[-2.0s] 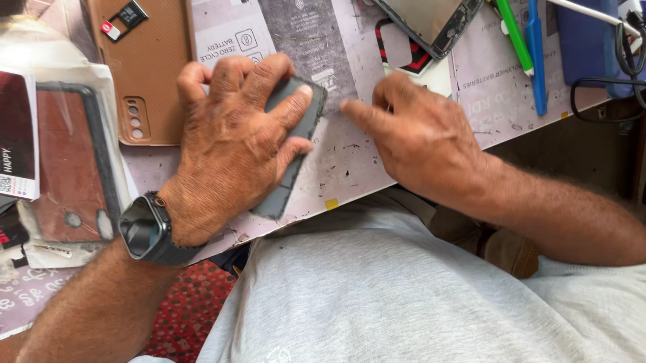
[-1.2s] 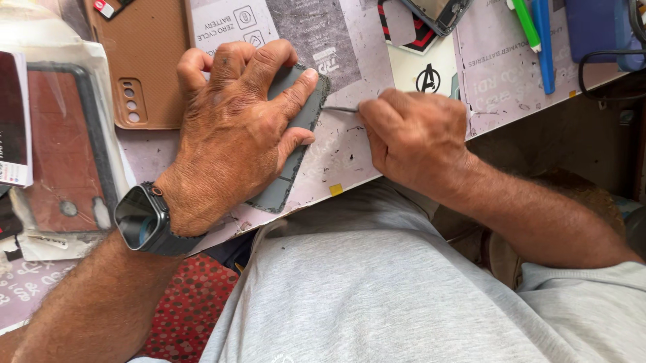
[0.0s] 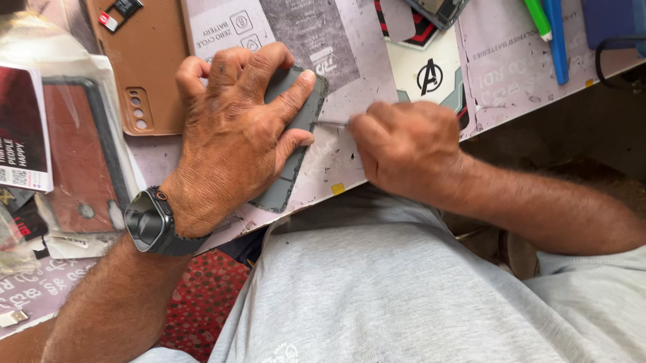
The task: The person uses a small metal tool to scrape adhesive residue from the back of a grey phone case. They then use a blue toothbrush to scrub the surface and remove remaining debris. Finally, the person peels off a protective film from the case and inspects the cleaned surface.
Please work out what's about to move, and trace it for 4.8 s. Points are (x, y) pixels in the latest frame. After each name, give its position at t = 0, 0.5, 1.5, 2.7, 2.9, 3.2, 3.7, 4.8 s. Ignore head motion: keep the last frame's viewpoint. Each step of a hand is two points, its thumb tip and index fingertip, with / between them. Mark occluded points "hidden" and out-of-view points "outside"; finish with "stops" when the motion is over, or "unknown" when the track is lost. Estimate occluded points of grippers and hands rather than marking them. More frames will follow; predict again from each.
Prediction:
metal tweezers: (355, 125) (364, 98) (361, 91) (355, 128) (349, 137) (352, 129) (356, 117) hidden
right hand: (352, 117)/(367, 126) (356, 104)/(370, 119) (358, 94)/(377, 110) (352, 122)/(367, 132) (355, 122)/(361, 136) (362, 124)/(376, 134) (354, 116)/(376, 130) (361, 116)/(377, 124)

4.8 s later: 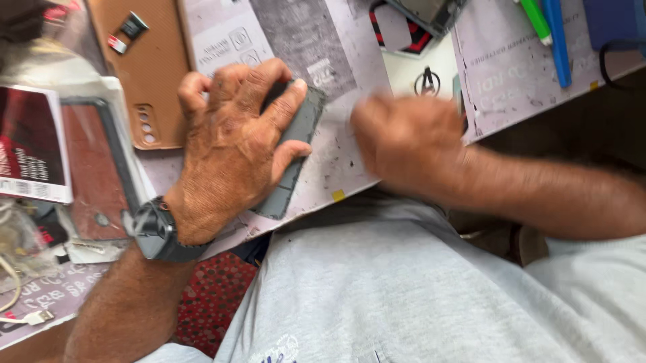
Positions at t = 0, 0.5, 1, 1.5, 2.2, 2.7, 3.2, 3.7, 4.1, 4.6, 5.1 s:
grey phone back panel: (282, 147) (282, 147) (282, 147) (282, 147) (282, 147) (282, 147) (282, 147) (218, 134) (213, 128) (223, 127) (222, 122)
metal tweezers: hidden (359, 98) (355, 118) (403, 81) (430, 44) outside stops
blue toothbrush: (556, 28) (556, 28) (556, 28) (556, 28) (556, 28) outside (344, 142) (404, 52) (369, 73) (382, 103) (382, 166)
left hand: (309, 154)/(303, 90) (310, 154)/(302, 90) (311, 158)/(291, 89) (293, 137)/(284, 100) (280, 130)/(257, 137) (264, 150)/(267, 114) (270, 162)/(253, 97) (263, 188)/(221, 143) (254, 179)/(210, 142) (253, 172)/(212, 134) (247, 173)/(208, 133)
right hand: (361, 122)/(377, 129) (353, 107)/(373, 118) (354, 104)/(367, 113) (398, 94)/(402, 75) (499, 32)/(508, 17) (546, 37)/outside (383, 141)/(377, 117) (417, 50)/(423, 35) (391, 67)/(396, 49) (402, 92)/(396, 62) (416, 149)/(412, 137)

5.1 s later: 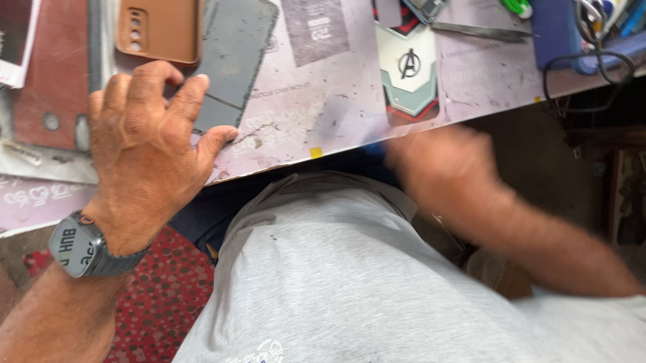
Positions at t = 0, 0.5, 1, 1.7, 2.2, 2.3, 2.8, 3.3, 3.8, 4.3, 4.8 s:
grey phone back panel: (230, 65) (238, 87) (285, 83) (285, 83) (285, 83) (285, 83) (285, 83) (285, 83) (268, 80) stops
blue toothbrush: (378, 147) (340, 120) (291, 128) (321, 37) (392, 49) (404, 42) (348, 53) (337, 60) (292, 40) (295, 5) (349, 0)
tan phone case: (161, 15) (161, 15) (161, 15) outside outside outside outside outside stops
left hand: (233, 137)/(202, 83) (248, 132)/(221, 96) (249, 126)/(243, 102) (243, 113)/(236, 108) outside outside (159, 54)/(164, 48) (177, 94)/(183, 86) (242, 141)/(240, 128) (240, 142)/(239, 131) (238, 141)/(236, 126)
right hand: (401, 148)/(398, 136) (378, 169)/(365, 151) (366, 135)/(329, 111) (365, 76)/(332, 46) (370, 94)/(355, 54) (366, 99)/(359, 59) (361, 101)/(359, 63) (375, 99)/(374, 62) (363, 86)/(331, 60) (345, 59)/(314, 31) (377, 73)/(356, 50)

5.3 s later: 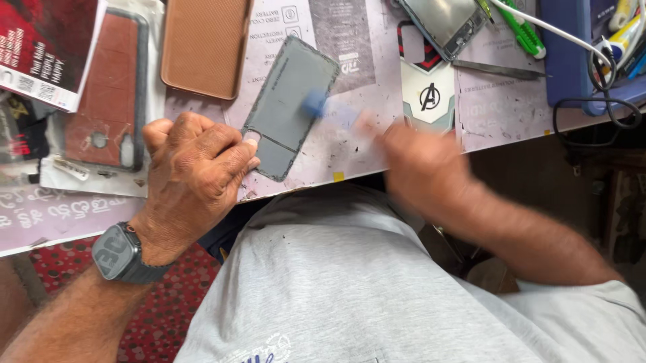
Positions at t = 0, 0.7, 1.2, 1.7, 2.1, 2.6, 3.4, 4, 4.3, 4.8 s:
grey phone back panel: (288, 108) (285, 115) (287, 112) (303, 114) (291, 91) (279, 102) (274, 135) (278, 144) (271, 132) (309, 113)
blue toothbrush: (363, 122) (344, 80) (373, 109) (321, 184) (368, 122) (391, 119) (392, 145) (375, 147) (426, 131) (361, 201)
left hand: (255, 161)/(255, 151) (256, 166)/(256, 154) (255, 164)/(254, 150) (252, 148)/(261, 145) (273, 150)/(288, 146) (293, 132)/(307, 115) (297, 172)/(286, 118) (298, 177)/(277, 113) (286, 162)/(265, 103) (300, 90)/(288, 89)
right hand: (381, 142)/(354, 119) (377, 94)/(352, 72) (384, 136)/(364, 111) (348, 185)/(322, 165) (384, 138)/(366, 121) (404, 137)/(393, 120) (387, 171)/(375, 156) (381, 157)/(368, 132) (428, 155)/(427, 131) (381, 214)/(359, 195)

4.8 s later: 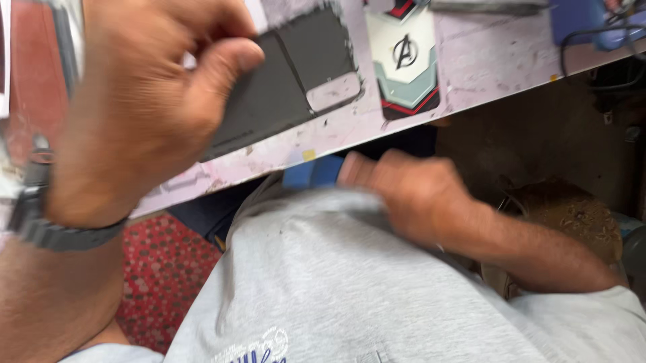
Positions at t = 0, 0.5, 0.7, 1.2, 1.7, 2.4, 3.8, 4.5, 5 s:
grey phone back panel: (268, 86) (278, 119) (285, 108) (269, 102) (263, 96) (235, 105) (235, 102) (233, 102) (232, 106)
metal tweezers: (487, 7) (487, 7) (487, 7) outside (331, 100) (334, 66) (332, 75) (331, 65) (331, 91)
blue toothbrush: (353, 173) (418, 75) (435, 50) (416, 27) stops
left hand: (251, 60)/(237, 61) (284, 119)/(285, 71) (276, 151)/(280, 85) (283, 143)/(256, 70) (280, 137)/(268, 74) (295, 128)/(277, 71) (303, 130)/(283, 71) stops
right hand: (377, 184)/(349, 168) (430, 91)/(426, 75) (453, 49)/(448, 34) (467, 19)/(455, 11) (350, 133)/(360, 117) (348, 77)/(345, 69) (340, 87)/(342, 87) (337, 85)/(342, 87) (337, 90)/(341, 90)

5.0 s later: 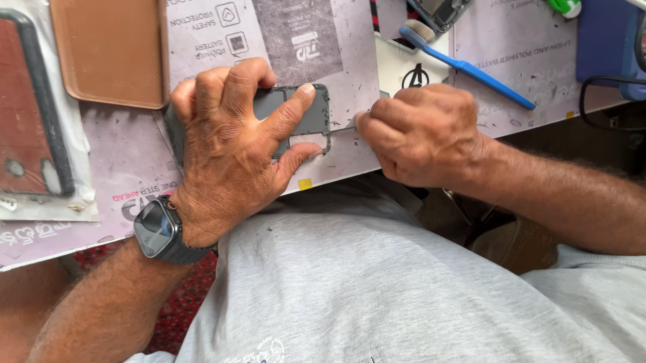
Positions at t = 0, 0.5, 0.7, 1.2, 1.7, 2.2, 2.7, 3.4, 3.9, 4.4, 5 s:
grey phone back panel: (250, 126) (250, 119) (253, 126) (251, 123) (246, 121) (255, 113) (283, 140) (285, 141) (284, 144) (285, 153) (291, 151)
metal tweezers: (363, 125) (367, 104) (369, 96) (367, 86) (366, 111) (365, 133) (369, 108) (372, 97) (376, 105) (352, 116) (347, 116)
left hand: (322, 156)/(309, 93) (323, 156)/(311, 95) (323, 158)/(313, 97) (319, 160)/(312, 99) (315, 142)/(307, 89) (307, 134)/(303, 78) (312, 135)/(277, 73) (323, 150)/(296, 80) (322, 151)/(294, 81) (320, 157)/(291, 87) (323, 157)/(273, 122)
right hand: (362, 111)/(367, 112) (361, 108)/(367, 109) (364, 101)/(369, 102) (368, 95)/(374, 99) (360, 124)/(365, 128) (370, 129)/(372, 127) (373, 112)/(367, 104) (366, 109)/(367, 106) (382, 105)/(380, 102) (366, 104)/(362, 100) (360, 103)/(357, 105)

